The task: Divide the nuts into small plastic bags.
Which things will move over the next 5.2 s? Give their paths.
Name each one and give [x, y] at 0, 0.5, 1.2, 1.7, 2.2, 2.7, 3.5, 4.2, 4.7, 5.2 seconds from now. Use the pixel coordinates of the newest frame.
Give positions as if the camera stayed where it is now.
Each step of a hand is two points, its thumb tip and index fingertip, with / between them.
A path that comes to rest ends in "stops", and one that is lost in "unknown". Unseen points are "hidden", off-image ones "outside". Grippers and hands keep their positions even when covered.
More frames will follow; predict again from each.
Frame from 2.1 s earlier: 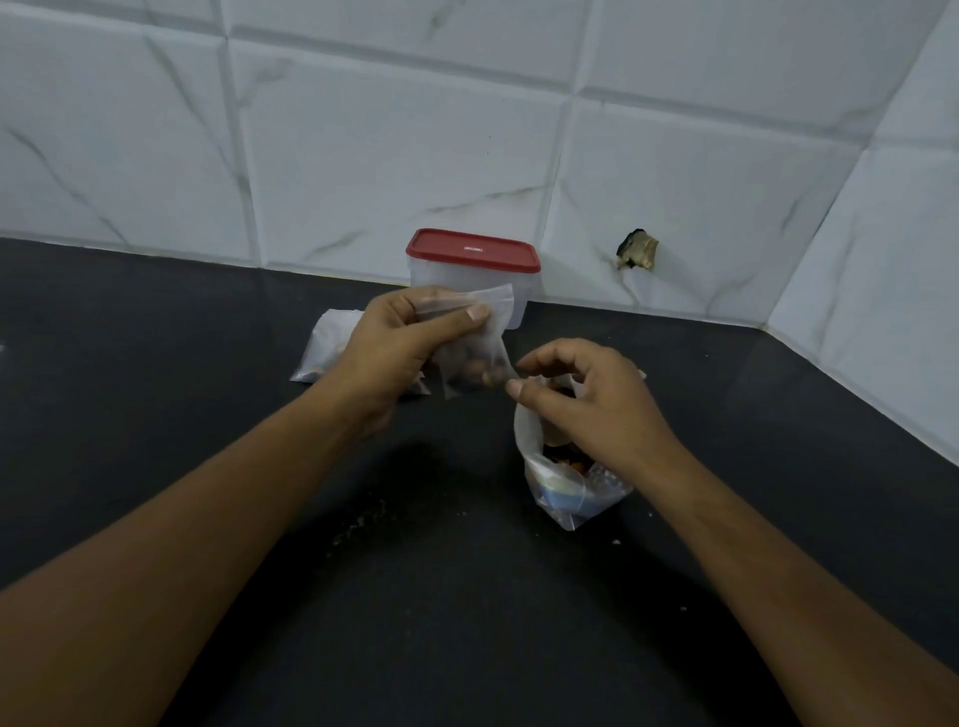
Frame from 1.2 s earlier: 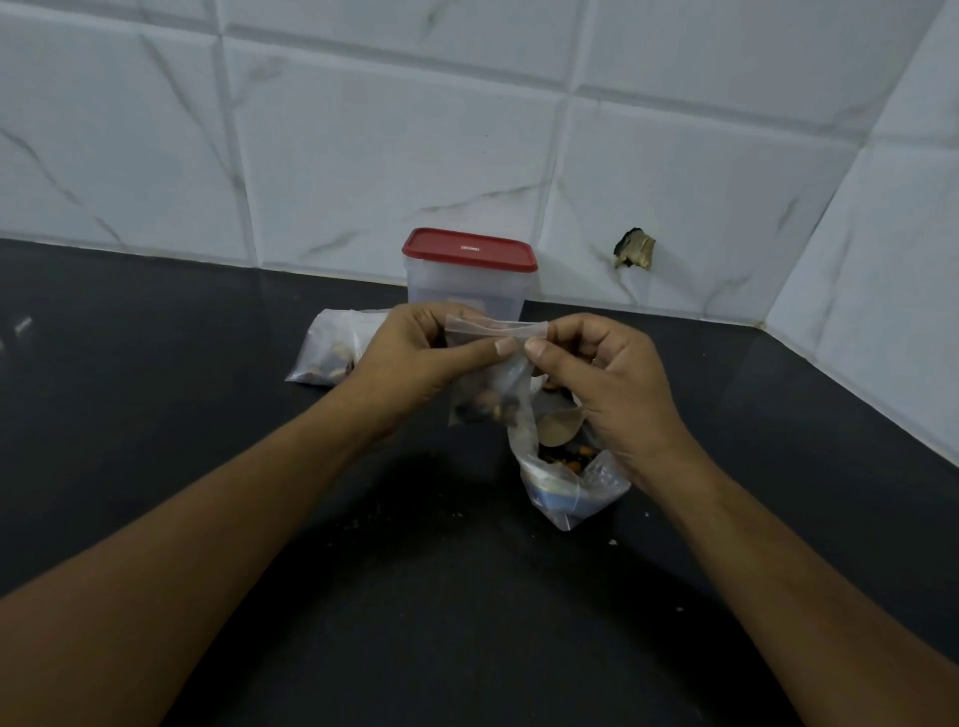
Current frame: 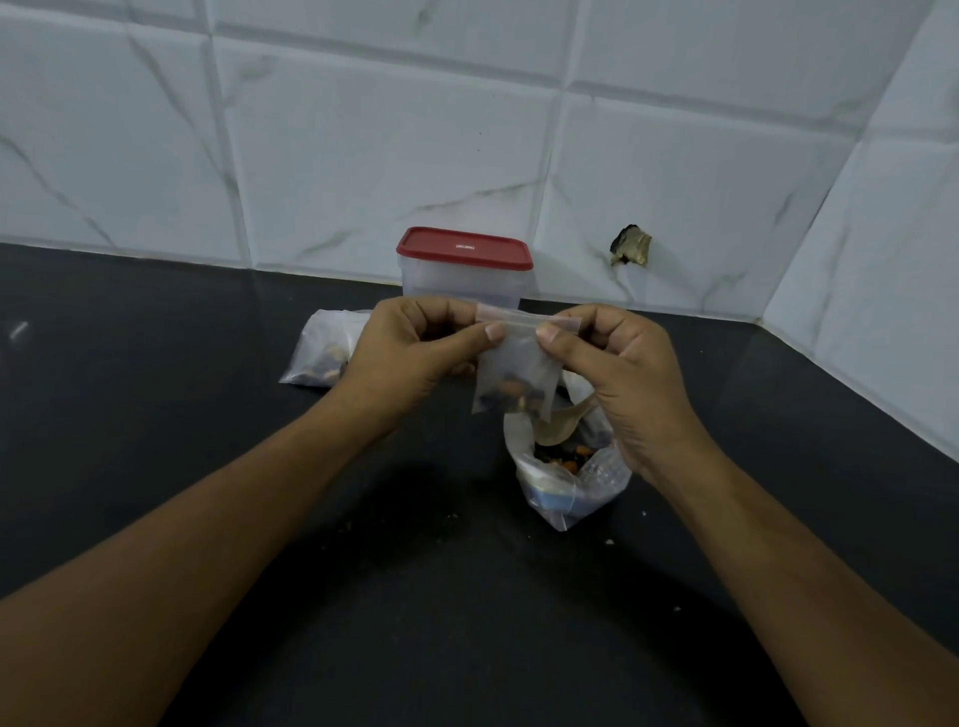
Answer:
small clear bag of nuts: [517, 364] [517, 372] [513, 365] [506, 382] [520, 375] [508, 371] [526, 374] [513, 356] [504, 358] [388, 346]
left hand: [492, 334]/[491, 328] [490, 335]/[489, 340] [500, 344]/[501, 323] [506, 344]/[504, 340] [500, 342]/[494, 344] [500, 336]/[501, 329] [509, 342]/[509, 343] [488, 320]/[483, 323] [472, 320]/[464, 332] [346, 305]/[333, 292]
right hand: [545, 333]/[545, 332] [536, 342]/[539, 338] [548, 333]/[549, 329] [528, 350]/[524, 343] [537, 344]/[539, 338] [543, 340]/[545, 333] [531, 352]/[532, 335] [549, 338]/[550, 334] [553, 336]/[550, 335] [429, 329]/[428, 324]

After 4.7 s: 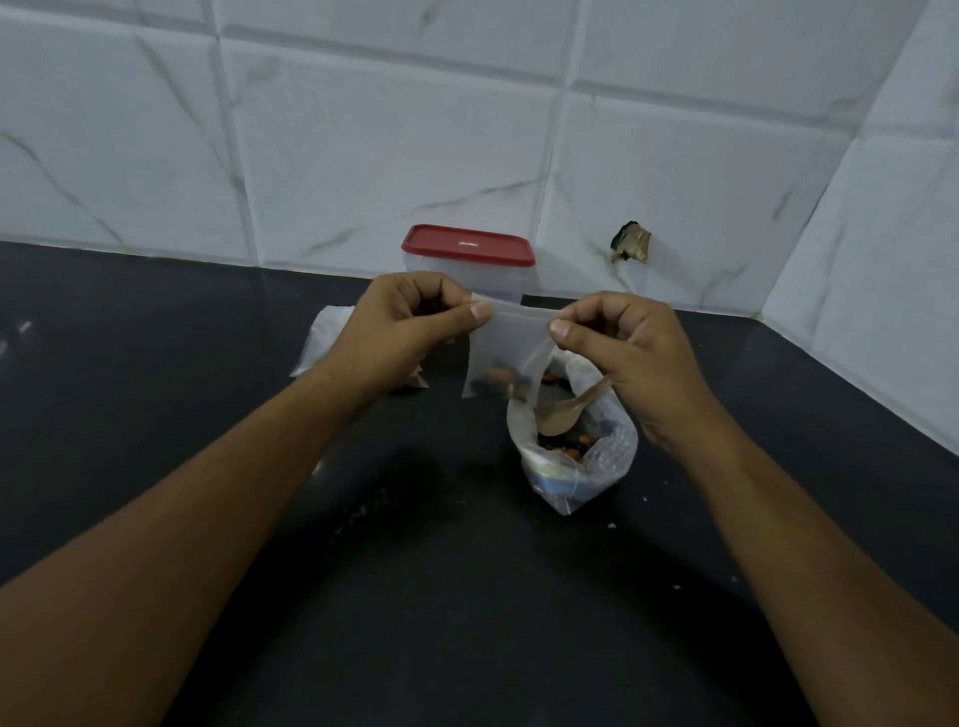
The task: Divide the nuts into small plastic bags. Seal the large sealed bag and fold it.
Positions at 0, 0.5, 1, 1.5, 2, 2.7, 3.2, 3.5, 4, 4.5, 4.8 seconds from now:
small clear bag of nuts: [509, 351] [392, 340] [364, 349] [376, 351] [343, 345] stops
small wooden spoon: [575, 408] [575, 408] [575, 408] [575, 408] [581, 414] [608, 334] [566, 313] [548, 303] stops
left hand: [479, 313]/[471, 325] [357, 300]/[345, 287] [343, 359]/[341, 300] [359, 332]/[355, 295] [547, 366]/[540, 343] [532, 345]/[532, 330] [511, 320]/[512, 312] [511, 324]/[512, 319] stops
right hand: [557, 328]/[554, 327] [437, 322]/[437, 318] [391, 350]/[397, 319] [427, 346]/[408, 330] [601, 392]/[574, 389] [634, 347]/[620, 345] [577, 324]/[575, 324] [552, 304]/[553, 311] [549, 306]/[540, 311] [553, 302]/[547, 306] [574, 295]/[562, 298]

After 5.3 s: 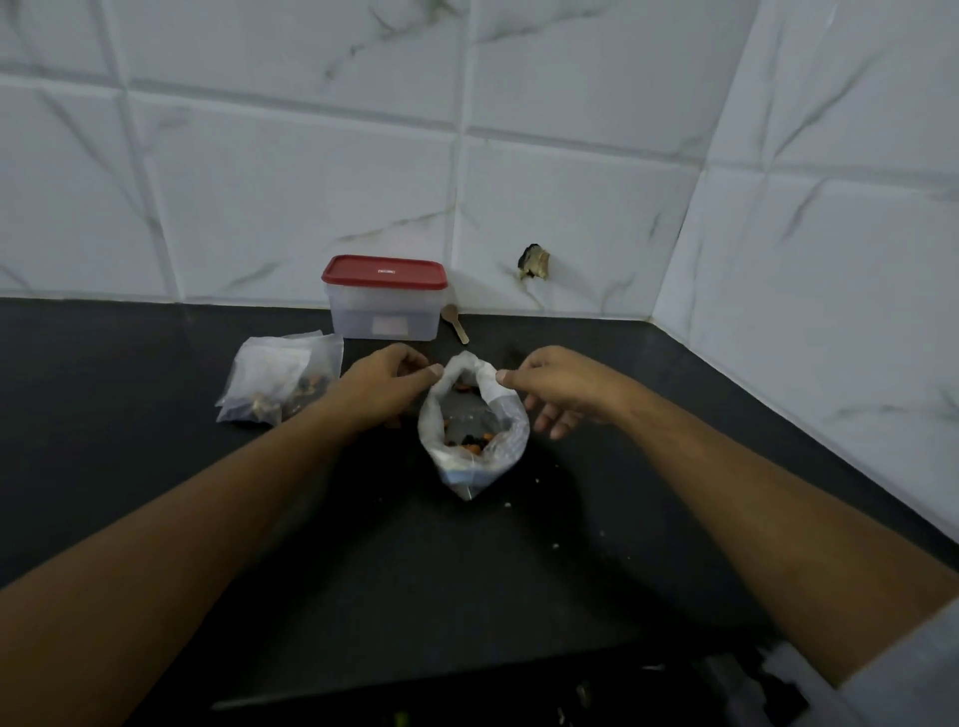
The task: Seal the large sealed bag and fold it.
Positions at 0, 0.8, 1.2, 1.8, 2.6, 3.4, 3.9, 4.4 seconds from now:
large blue-zip bag of nuts: [474, 426] [465, 385] [456, 377] [456, 433] [461, 425] [471, 399] [483, 422] [455, 407]
left hand: [442, 367]/[430, 366] [422, 350]/[424, 370] [415, 349]/[419, 366] [425, 401]/[425, 412] [439, 408]/[429, 425] [449, 358]/[448, 382] [425, 384]/[428, 402] [438, 362]/[431, 366]
right hand: [499, 376]/[512, 395] [506, 377]/[496, 394] [504, 363]/[493, 377] [489, 390]/[495, 412] [473, 400]/[484, 425] [486, 370]/[481, 387] [497, 368]/[497, 396] [473, 379]/[473, 374]

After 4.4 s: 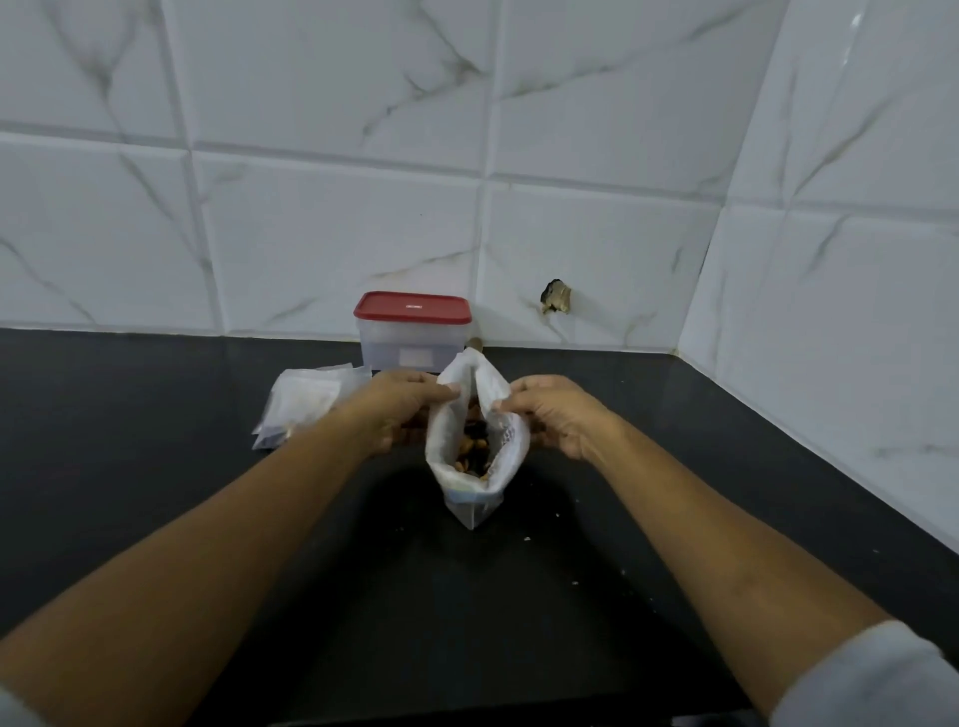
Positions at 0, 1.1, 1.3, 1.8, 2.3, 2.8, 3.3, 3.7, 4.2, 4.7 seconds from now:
large blue-zip bag of nuts: [477, 439] [476, 411] [471, 408] [477, 406] [473, 414] [468, 422] [474, 418] [469, 420] [472, 412] [463, 418]
left hand: [460, 395]/[453, 399] [451, 412]/[450, 410] [440, 410]/[433, 403] [422, 361]/[431, 376] [440, 350]/[444, 371] [424, 359]/[432, 353] [439, 374]/[438, 408] [427, 395]/[429, 412] [446, 386]/[437, 386] [435, 399]/[433, 392]
right hand: [494, 412]/[495, 407] [508, 424]/[502, 415] [519, 414]/[516, 409] [539, 352]/[526, 380] [495, 357]/[490, 366] [506, 361]/[505, 359] [514, 391]/[507, 405] [525, 441]/[498, 418] [509, 395]/[508, 391] [513, 399]/[512, 402]

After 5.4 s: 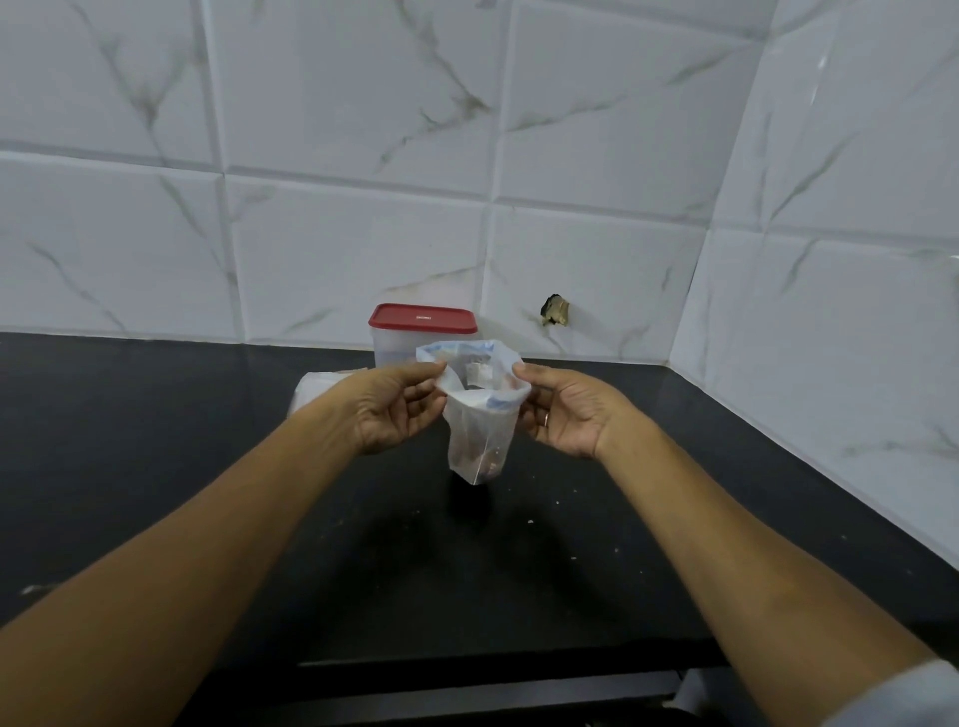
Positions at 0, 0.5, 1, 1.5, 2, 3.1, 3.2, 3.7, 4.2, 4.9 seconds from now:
left hand: [452, 370]/[447, 377] [414, 408]/[417, 385] [421, 354]/[430, 372] [443, 357]/[438, 366] [421, 341]/[408, 367] [397, 389]/[395, 355] [401, 386]/[397, 349] [426, 356]/[428, 356] [443, 347]/[436, 371] [421, 329]/[431, 351]
right hand: [506, 376]/[505, 379] [532, 399]/[534, 387] [530, 346]/[507, 372] [494, 352]/[483, 360] [503, 342]/[513, 366] [558, 376]/[536, 361] [559, 368]/[545, 354] [513, 398]/[512, 422] [508, 359]/[507, 364] [549, 338]/[538, 357]

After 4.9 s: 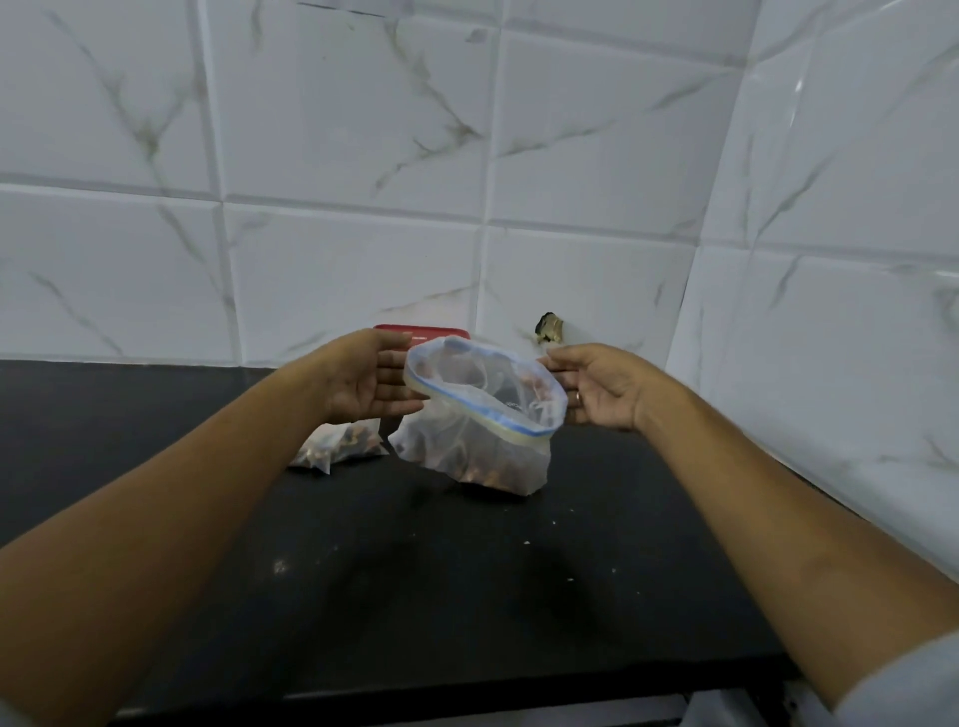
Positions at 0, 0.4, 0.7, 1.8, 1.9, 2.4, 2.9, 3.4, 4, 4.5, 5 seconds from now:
large blue-zip bag of nuts: [482, 418] [485, 418] [480, 422] [477, 411] [476, 411] [495, 410] [500, 399] [507, 403] [491, 410] [486, 402] [493, 400]
left hand: [415, 351]/[425, 372] [441, 351]/[440, 360] [395, 368]/[399, 365] [385, 377]/[392, 368] [384, 379]/[392, 374] [421, 368]/[441, 338] [450, 305]/[453, 305] [465, 325]/[474, 337] [442, 332]/[452, 320] [452, 310]/[459, 328] [461, 375]/[468, 321]
right hand: [541, 358]/[531, 376] [529, 388]/[524, 369] [581, 361]/[564, 341] [569, 381]/[559, 363] [558, 383]/[552, 363] [516, 312]/[517, 343] [497, 322]/[497, 326] [518, 331]/[514, 312] [541, 324]/[529, 315] [511, 329]/[508, 341] [520, 347]/[516, 330]

